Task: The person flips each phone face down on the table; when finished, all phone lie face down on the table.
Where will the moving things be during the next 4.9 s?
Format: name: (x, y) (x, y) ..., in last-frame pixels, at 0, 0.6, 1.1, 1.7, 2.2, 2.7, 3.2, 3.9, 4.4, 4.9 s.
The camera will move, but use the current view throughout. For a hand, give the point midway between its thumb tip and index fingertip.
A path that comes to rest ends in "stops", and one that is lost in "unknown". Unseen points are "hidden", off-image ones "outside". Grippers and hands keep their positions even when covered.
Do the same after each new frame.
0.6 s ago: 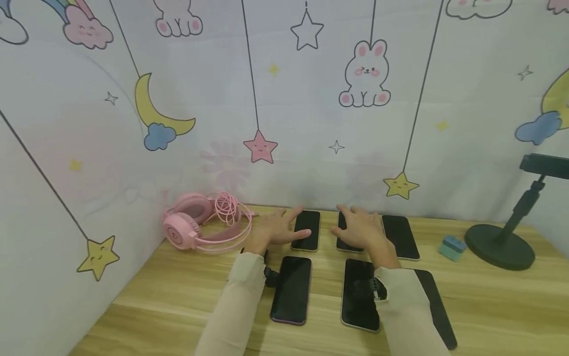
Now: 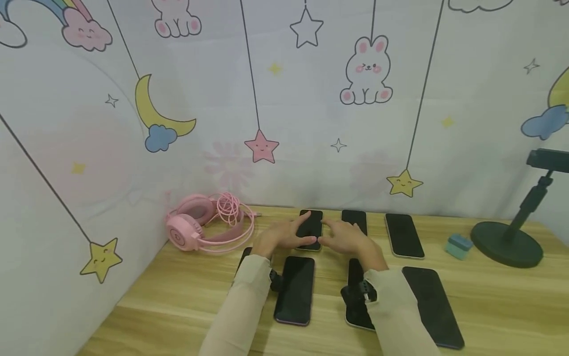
left hand: (309, 225) (310, 229) (311, 231) (312, 227) (315, 220) (314, 217) (301, 218) (295, 230) (297, 234) (295, 237)
right hand: (316, 228) (306, 235) (306, 227) (310, 221) (314, 211) (313, 209) (306, 220) (311, 225) stops

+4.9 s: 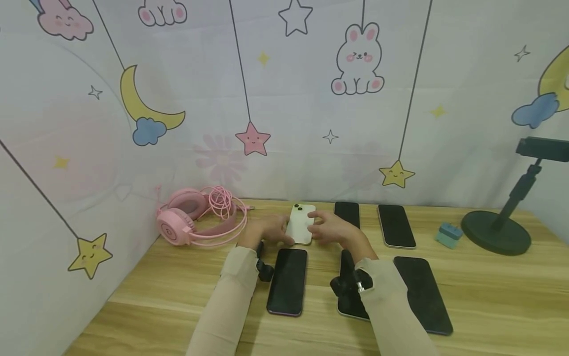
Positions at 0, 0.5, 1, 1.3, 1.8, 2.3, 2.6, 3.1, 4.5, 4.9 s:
left hand: (288, 230) (295, 230) (312, 230) (327, 229) (337, 227) (341, 227) (343, 226) (344, 217) (330, 219) (332, 225)
right hand: (302, 221) (315, 218) (334, 218) (347, 220) (352, 222) (355, 219) (357, 215) (343, 217) (346, 226) (347, 225)

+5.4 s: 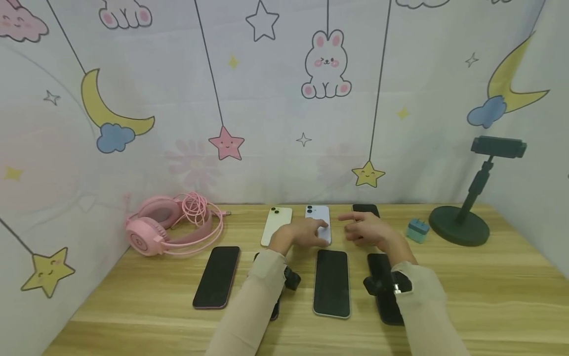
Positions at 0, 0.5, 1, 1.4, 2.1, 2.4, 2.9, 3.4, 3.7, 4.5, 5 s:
pale lavender phone: (369, 222) (369, 222) (369, 222) (370, 225) (367, 220) (362, 218) (357, 217) (353, 221) (353, 223) stops
left hand: (323, 233) (336, 237) (355, 244) (358, 246) (359, 237) (358, 233) (358, 228) (351, 229) (350, 231) (351, 235) (353, 237)
right hand: (336, 221) (360, 221) (373, 224) (377, 223) (370, 215) (362, 211) (355, 214) (356, 218) (359, 220) stops

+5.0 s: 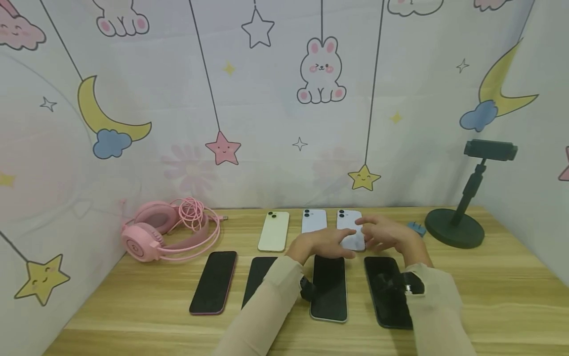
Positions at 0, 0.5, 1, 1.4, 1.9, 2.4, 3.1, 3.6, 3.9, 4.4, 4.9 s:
left hand: (350, 240) (351, 244) (350, 241) (333, 238) (286, 250) (246, 269) (220, 280) (207, 276) (211, 277) (214, 275) (215, 273)
right hand: (354, 227) (359, 226) (356, 224) (343, 223) (304, 238) (264, 254) (238, 264) (216, 277) (214, 275) (216, 265) (218, 260)

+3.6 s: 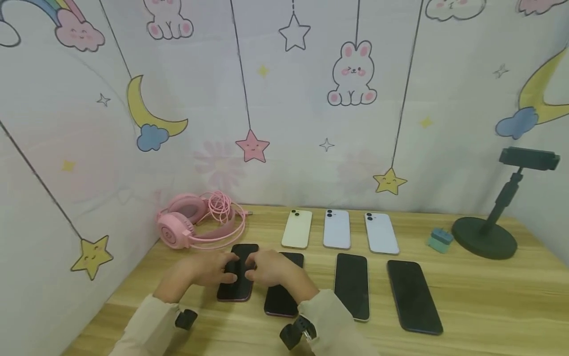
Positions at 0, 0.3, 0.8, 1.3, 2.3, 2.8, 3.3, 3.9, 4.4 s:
purple phone: (238, 273) (238, 272) (238, 271) (237, 269) (238, 269) (235, 267) (231, 266) (226, 266) (235, 275)
left hand: (234, 267) (238, 268) (241, 266) (242, 264) (247, 249) (243, 244) (234, 244) (222, 248) (225, 260)
right hand: (243, 267) (241, 266) (243, 257) (246, 252) (244, 245) (239, 247) (237, 253) (236, 255) (235, 262)

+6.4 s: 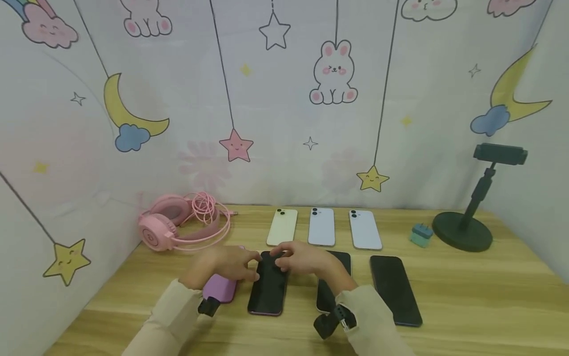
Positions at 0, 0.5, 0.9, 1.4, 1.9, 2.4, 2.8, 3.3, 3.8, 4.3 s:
purple phone: (269, 283) (269, 283) (268, 284) (269, 282) (277, 273) (282, 272) (280, 271) (275, 271) (271, 271) (269, 271)
left hand: (257, 270) (264, 271) (266, 272) (269, 270) (279, 260) (281, 257) (279, 257) (273, 261) (271, 263) (265, 266)
right hand: (268, 258) (274, 255) (274, 255) (275, 251) (283, 238) (282, 234) (280, 235) (277, 238) (272, 245) (274, 255)

